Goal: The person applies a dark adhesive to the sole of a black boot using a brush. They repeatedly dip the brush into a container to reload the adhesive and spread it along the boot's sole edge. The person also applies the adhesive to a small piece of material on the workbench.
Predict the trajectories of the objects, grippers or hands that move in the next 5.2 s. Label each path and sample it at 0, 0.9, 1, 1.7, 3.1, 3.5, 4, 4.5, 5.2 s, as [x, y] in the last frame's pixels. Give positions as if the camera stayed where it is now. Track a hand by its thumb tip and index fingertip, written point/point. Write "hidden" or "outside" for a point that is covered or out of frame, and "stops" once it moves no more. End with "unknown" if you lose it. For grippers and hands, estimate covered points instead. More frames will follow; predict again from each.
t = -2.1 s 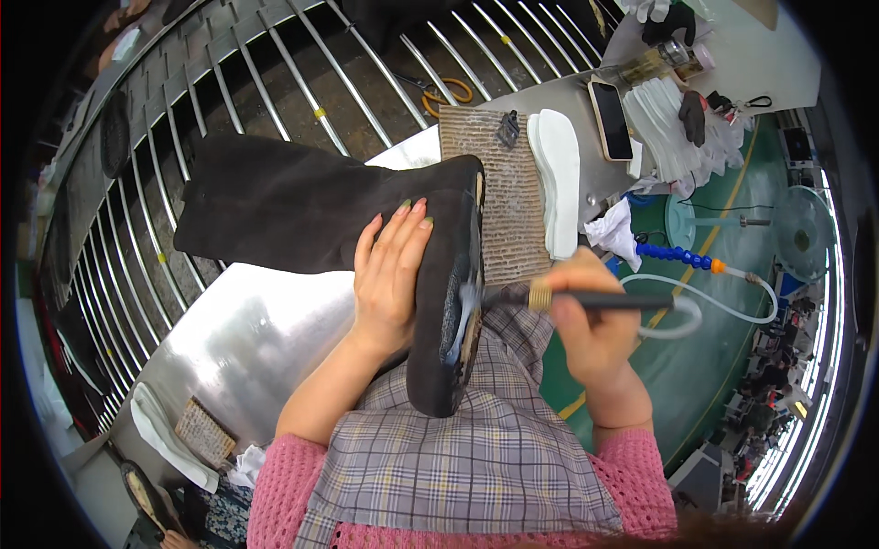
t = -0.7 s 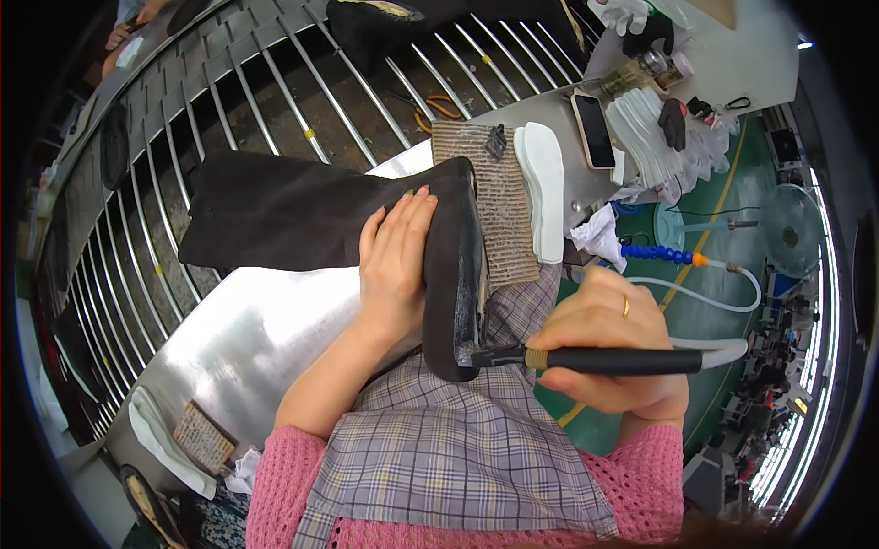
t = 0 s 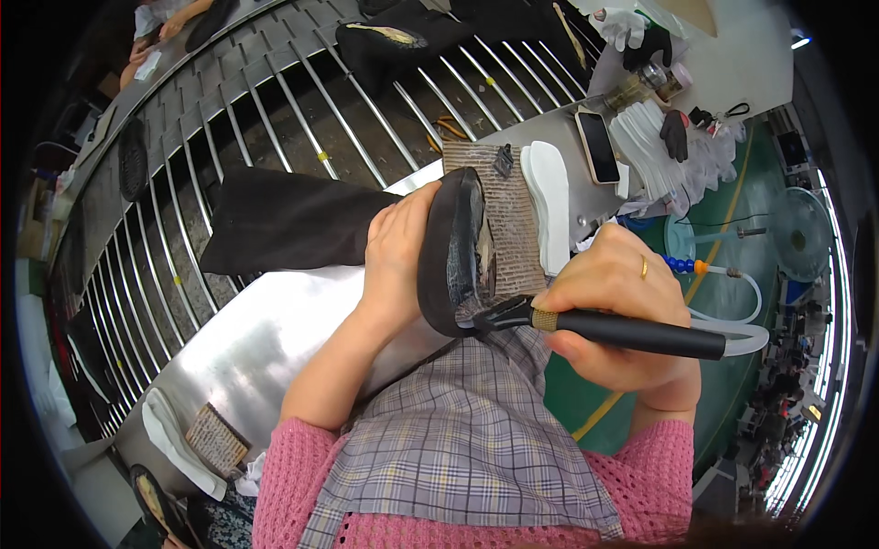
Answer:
black suede boot: [433, 240] [408, 176] [409, 170] [401, 139] [386, 184] [383, 186] [336, 195] [449, 239] [468, 236]
black glue brush with hose: [597, 327] [619, 187] [618, 177] [594, 131] [575, 129] [624, 147] [620, 191] [605, 205] [638, 171]
left hand: [455, 247]/[440, 187] [464, 199]/[460, 164] [464, 197]/[460, 163] [452, 187]/[453, 141] [458, 217]/[455, 183] [444, 200]/[413, 171] [291, 211]/[307, 165] [455, 218]/[470, 215] [492, 249]/[490, 211]
right hand: [541, 340]/[553, 306] [558, 186]/[565, 152] [559, 175]/[564, 145] [550, 133]/[546, 113] [550, 148]/[534, 139] [613, 140]/[598, 134] [599, 187]/[598, 184] [553, 203]/[591, 179] [617, 173]/[614, 162]

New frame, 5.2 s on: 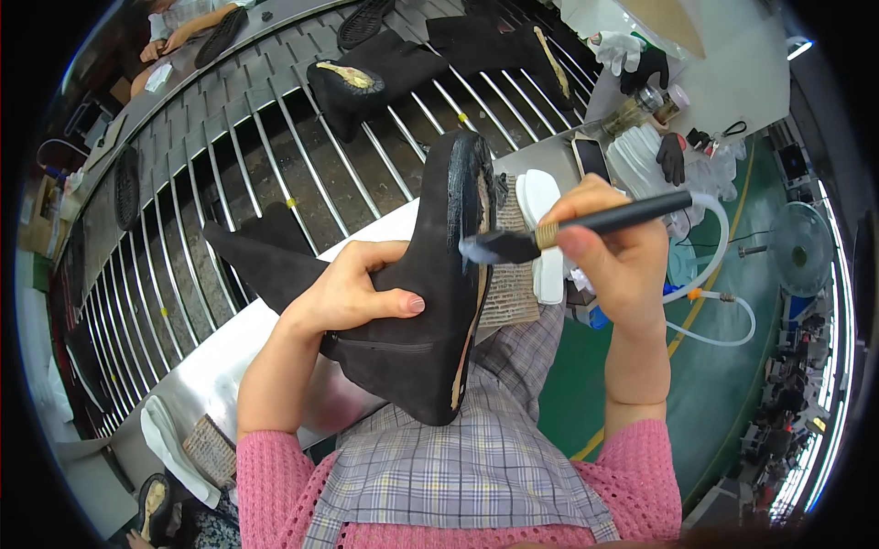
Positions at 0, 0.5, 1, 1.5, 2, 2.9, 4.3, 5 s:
black suede boot: [405, 295] [413, 288] [414, 291] [421, 302] [429, 300] [435, 294] [442, 293] [436, 278]
black glue brush with hose: [577, 229] [590, 251] [565, 322] [560, 321] [589, 314] [594, 355] [606, 301] [594, 283]
left hand: [423, 311]/[434, 266] [435, 313]/[435, 263] [425, 282]/[435, 245] [414, 240]/[447, 255] [431, 250]/[449, 261] [432, 243]/[450, 255] [437, 233]/[461, 237] [431, 213]/[464, 219]
right hand: [548, 234]/[550, 219] [532, 261]/[559, 228] [519, 336]/[537, 304] [508, 333]/[542, 298] [539, 329]/[557, 301] [551, 374]/[564, 350] [565, 323]/[579, 306] [558, 314]/[573, 297]

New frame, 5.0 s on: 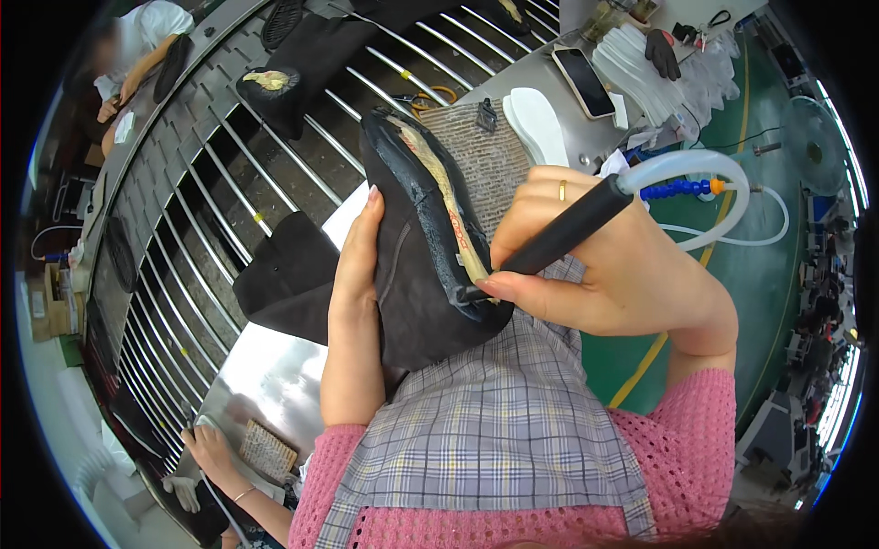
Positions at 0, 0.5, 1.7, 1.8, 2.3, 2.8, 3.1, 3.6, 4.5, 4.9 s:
black suede boot: [401, 254] [390, 244] [334, 259] [344, 241] [350, 252] [353, 250] [356, 235] [409, 209] [423, 209] [427, 201]
black glue brush with hose: [549, 243] [531, 219] [397, 209] [419, 181] [431, 142] [413, 111] [422, 85] [534, 116] [553, 136] [560, 120]
left hand: [376, 189]/[418, 183] [367, 182]/[414, 175] [384, 189]/[409, 169] [396, 187]/[413, 170] [397, 186]/[405, 171] [383, 192]/[403, 183] [380, 194]/[400, 186] [369, 150]/[427, 143] [381, 144]/[439, 145] [388, 141]/[446, 136]
right hand: [507, 290]/[521, 267] [483, 264]/[497, 244] [397, 237]/[400, 215] [406, 228]/[405, 207] [417, 206]/[406, 193] [406, 172]/[400, 172] [411, 126]/[402, 120] [485, 140]/[493, 138] [516, 169]/[513, 159] [530, 157]/[517, 149]

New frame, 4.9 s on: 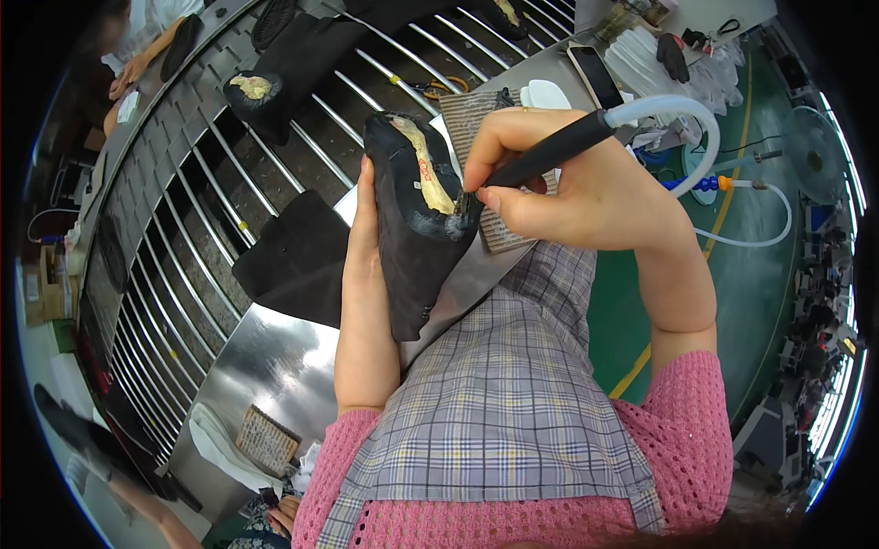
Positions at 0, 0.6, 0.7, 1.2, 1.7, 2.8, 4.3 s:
black suede boot: [405, 220] [399, 219] [404, 216] [419, 215] [416, 214] [421, 205] [402, 194]
black glue brush with hose: [536, 161] [498, 132] [488, 95] [483, 80] [514, 164] [543, 214] [595, 97]
left hand: [367, 157]/[427, 152] [355, 182]/[415, 164] [360, 192]/[419, 172] [377, 203]/[438, 181] [367, 194]/[425, 162] [365, 183]/[424, 149] [343, 166]/[404, 144]
right hand: [499, 201]/[487, 191] [467, 144]/[470, 144] [458, 113]/[463, 113] [455, 95]/[459, 92] [480, 170]/[484, 157] [506, 207]/[505, 189] [583, 95]/[587, 94]

